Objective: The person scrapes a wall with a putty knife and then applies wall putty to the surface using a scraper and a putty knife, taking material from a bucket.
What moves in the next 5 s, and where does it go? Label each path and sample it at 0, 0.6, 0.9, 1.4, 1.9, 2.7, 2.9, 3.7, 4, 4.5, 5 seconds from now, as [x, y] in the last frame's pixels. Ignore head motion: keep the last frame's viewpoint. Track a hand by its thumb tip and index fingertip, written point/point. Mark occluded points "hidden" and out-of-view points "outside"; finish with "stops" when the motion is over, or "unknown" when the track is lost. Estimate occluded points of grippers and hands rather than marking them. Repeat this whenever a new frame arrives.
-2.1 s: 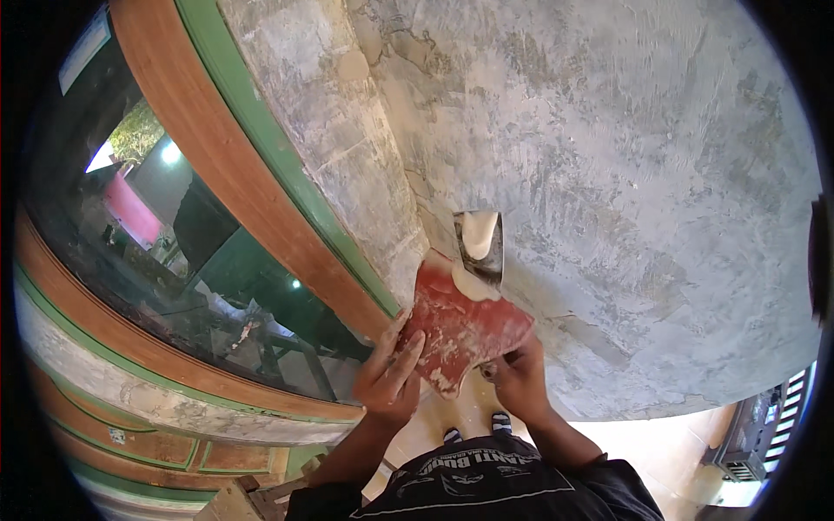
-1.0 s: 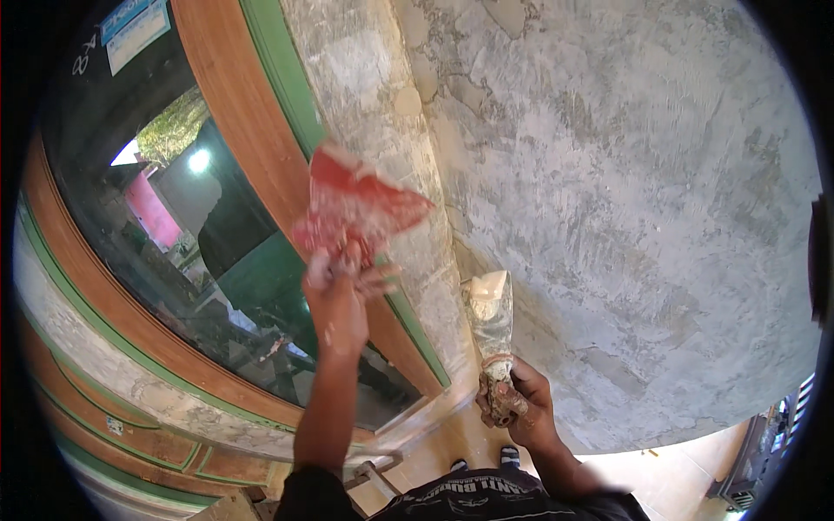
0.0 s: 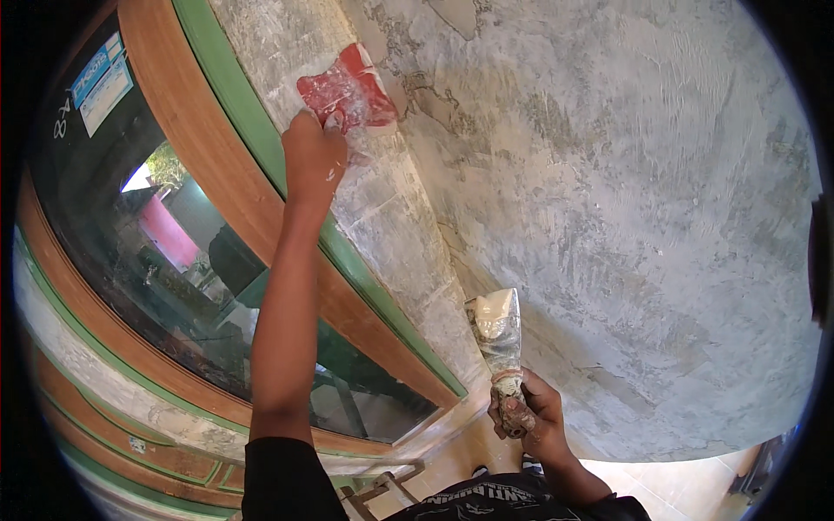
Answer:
red plastic scraper: [348, 94] [332, 116] [319, 138] [399, 321] [324, 352] [355, 362] [400, 393] [427, 386] [396, 368] [400, 369] [333, 238]
metal putty knife: [502, 354] [523, 352] [518, 358] [483, 364] [432, 419] [414, 442] [442, 389] [456, 342] [468, 381] [479, 369] [491, 370]
left hand: [329, 120]/[322, 131] [328, 149]/[328, 149] [323, 174]/[322, 169] [376, 359]/[385, 348] [329, 356]/[349, 355] [355, 361]/[377, 363] [370, 384]/[389, 374] [395, 419]/[400, 407] [384, 399]/[371, 387] [382, 399]/[370, 381] [329, 272]/[332, 257]
right hand: [513, 398]/[496, 379] [528, 396]/[513, 377] [525, 397]/[510, 379] [506, 394]/[490, 390] [471, 437]/[455, 443] [454, 454]/[436, 468] [468, 419]/[448, 427] [451, 426]/[446, 402] [463, 425]/[451, 402] [491, 410]/[472, 397] [506, 408]/[488, 392]

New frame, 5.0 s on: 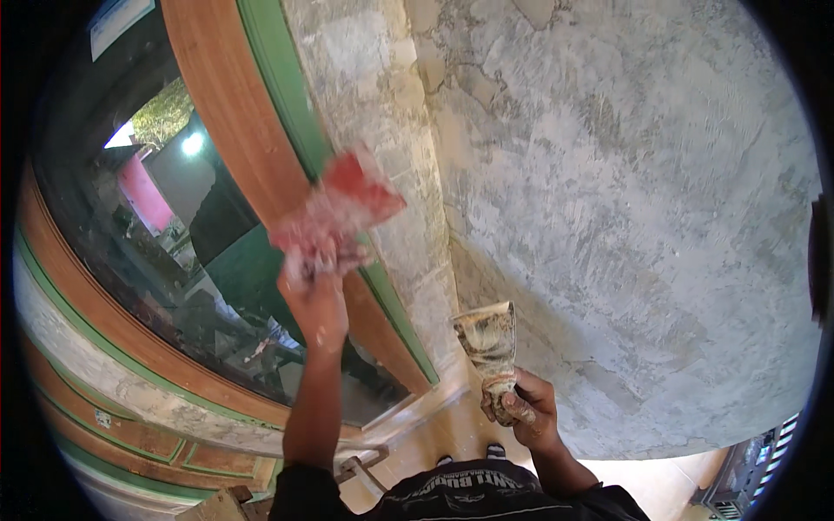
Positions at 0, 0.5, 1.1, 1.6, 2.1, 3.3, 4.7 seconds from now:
red plastic scraper: [339, 206] [358, 19] [354, 32] [326, 43] [355, 45] [393, 320] [452, 385]
metal putty knife: [493, 358] [508, 349] [524, 345] [526, 351] [530, 357] [494, 373] [472, 327]
left hand: [331, 243]/[334, 227] [343, 54]/[343, 44] [330, 66]/[316, 64] [307, 81]/[296, 81] [332, 80]/[321, 79] [356, 345]/[364, 343] [412, 409]/[423, 395]
right hand: [508, 397]/[487, 380] [524, 385]/[503, 375] [537, 382]/[514, 372] [539, 389]/[515, 376] [544, 396]/[519, 383] [521, 401]/[500, 402] [469, 407]/[467, 379]

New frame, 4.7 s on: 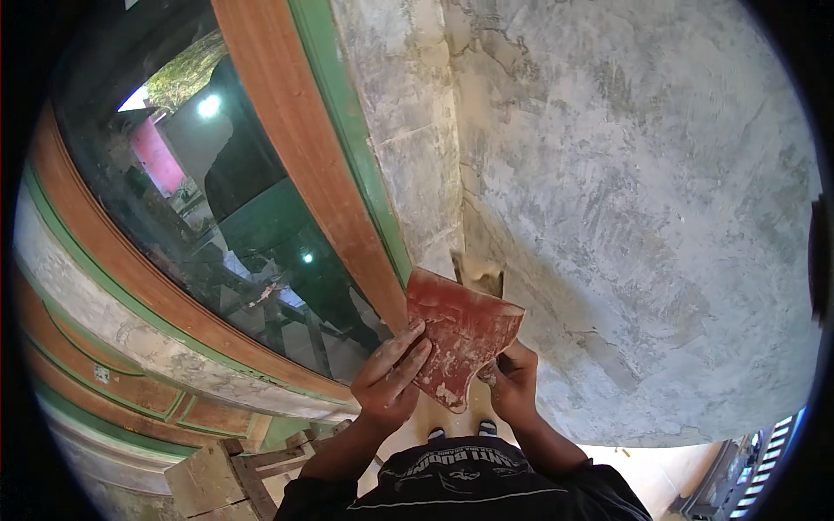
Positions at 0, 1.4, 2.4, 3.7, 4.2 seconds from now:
red plastic scraper: [456, 335] [345, 306] [361, 293] [321, 58] outside
metal putty knife: [481, 280] [484, 355] [480, 340] [482, 339] [501, 323]
left hand: [415, 358]/[427, 341] [349, 294]/[364, 296] [344, 319]/[355, 304] [298, 100]/[296, 83] outside
right hand: [471, 361]/[472, 331] [504, 377]/[481, 392] [496, 361]/[474, 380] [476, 364]/[483, 339] [493, 350]/[501, 329]

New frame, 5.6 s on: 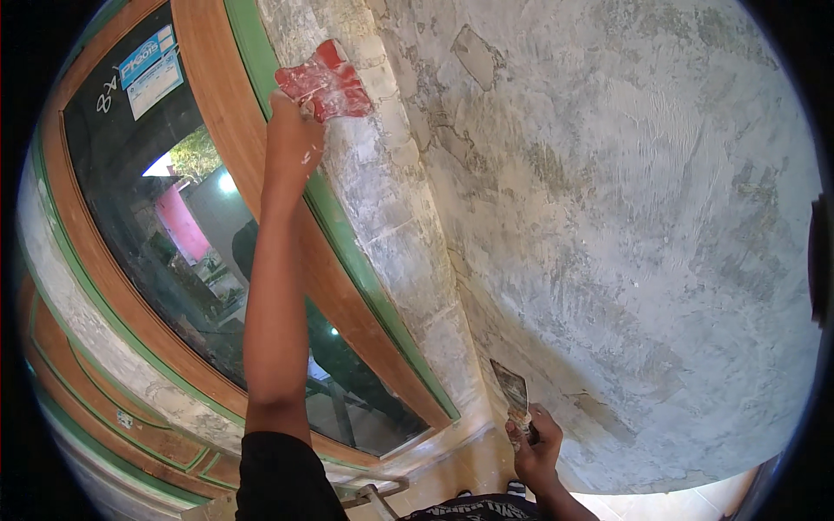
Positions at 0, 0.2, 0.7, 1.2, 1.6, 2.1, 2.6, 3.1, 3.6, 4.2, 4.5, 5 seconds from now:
red plastic scraper: [325, 86] [354, 87] [333, 134] [360, 131] [344, 107] [352, 116] [386, 166] [392, 167] [320, 210] [347, 372] [343, 389] [354, 397]
metal putty knife: [516, 401] [516, 405] [524, 408] [518, 405] [526, 404] [526, 405] [512, 411] [523, 416] [514, 418] [448, 431] [441, 437] [434, 429]
left hand: [322, 100]/[310, 94] [333, 113]/[320, 98] [327, 164]/[309, 143] [343, 172]/[323, 148] [330, 139]/[314, 118] [328, 152]/[318, 132] [373, 206]/[351, 179] [379, 207]/[355, 178] [322, 245]/[303, 225] [328, 406]/[324, 395] [323, 405]/[304, 383] [327, 408]/[320, 392]
right hand: [504, 427]/[512, 407] [503, 428]/[510, 408] [509, 432]/[517, 411] [505, 432]/[510, 410] [510, 432]/[518, 410] [509, 433]/[515, 414] [497, 438]/[505, 419] [504, 442]/[511, 429] [497, 444]/[502, 437] [444, 458]/[446, 456] [440, 467]/[442, 459] [439, 457]/[440, 453]

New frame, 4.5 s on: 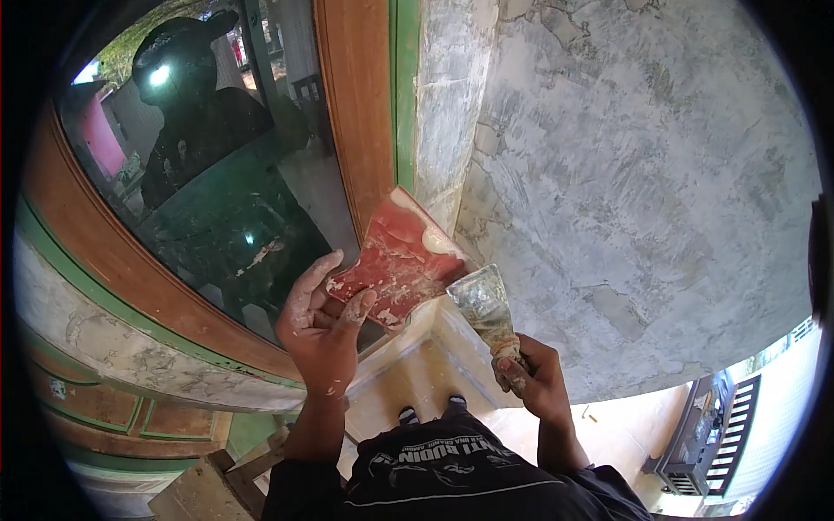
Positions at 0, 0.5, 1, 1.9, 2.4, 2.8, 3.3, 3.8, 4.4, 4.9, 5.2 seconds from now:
red plastic scraper: [400, 260] [400, 277] [435, 317] [584, 385] [588, 387] [517, 412] [420, 338] [444, 220] [519, 189] [543, 213] [475, 252]
metal putty knife: [493, 324] [481, 316] [510, 314] [619, 409] [615, 421] [574, 375] [501, 351] [527, 357] [546, 350] [548, 367] [552, 360]
left hand: [364, 291]/[332, 259] [360, 297]/[346, 273] [406, 317]/[404, 301] [578, 368]/[583, 360] [572, 416]/[569, 395] [497, 413]/[499, 397] [374, 336]/[389, 320] [446, 254]/[435, 238] [539, 218]/[528, 191] [548, 245]/[543, 219] [445, 263]/[455, 259]
right hand: [499, 361]/[491, 353] [495, 349]/[486, 346] [516, 342]/[501, 345] [619, 429]/[634, 411] [628, 443]/[610, 448] [573, 407]/[572, 393] [511, 368]/[516, 350] [525, 374]/[531, 357] [545, 366]/[549, 352] [543, 374]/[547, 361] [552, 374]/[544, 381]

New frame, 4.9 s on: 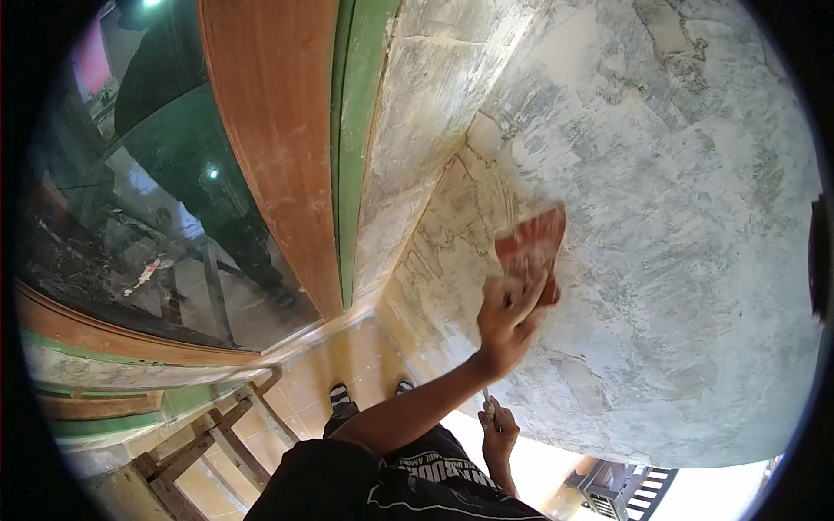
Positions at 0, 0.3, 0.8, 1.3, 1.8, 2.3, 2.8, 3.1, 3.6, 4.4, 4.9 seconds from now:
red plastic scraper: [532, 250] [429, 292] [360, 420] outside outside hidden hidden hidden hidden hidden hidden
metal putty knife: [490, 406] [496, 409] [468, 421] [422, 498] outside outside outside outside hidden hidden hidden
left hand: [527, 297]/[532, 268] [386, 307]/[401, 298] [329, 418]/[339, 408] outside outside unknown
right hand: [483, 413]/[491, 399] [493, 427]/[482, 428] [480, 453]/[454, 447] [446, 507]/[448, 497] outside outside outside outside unknown

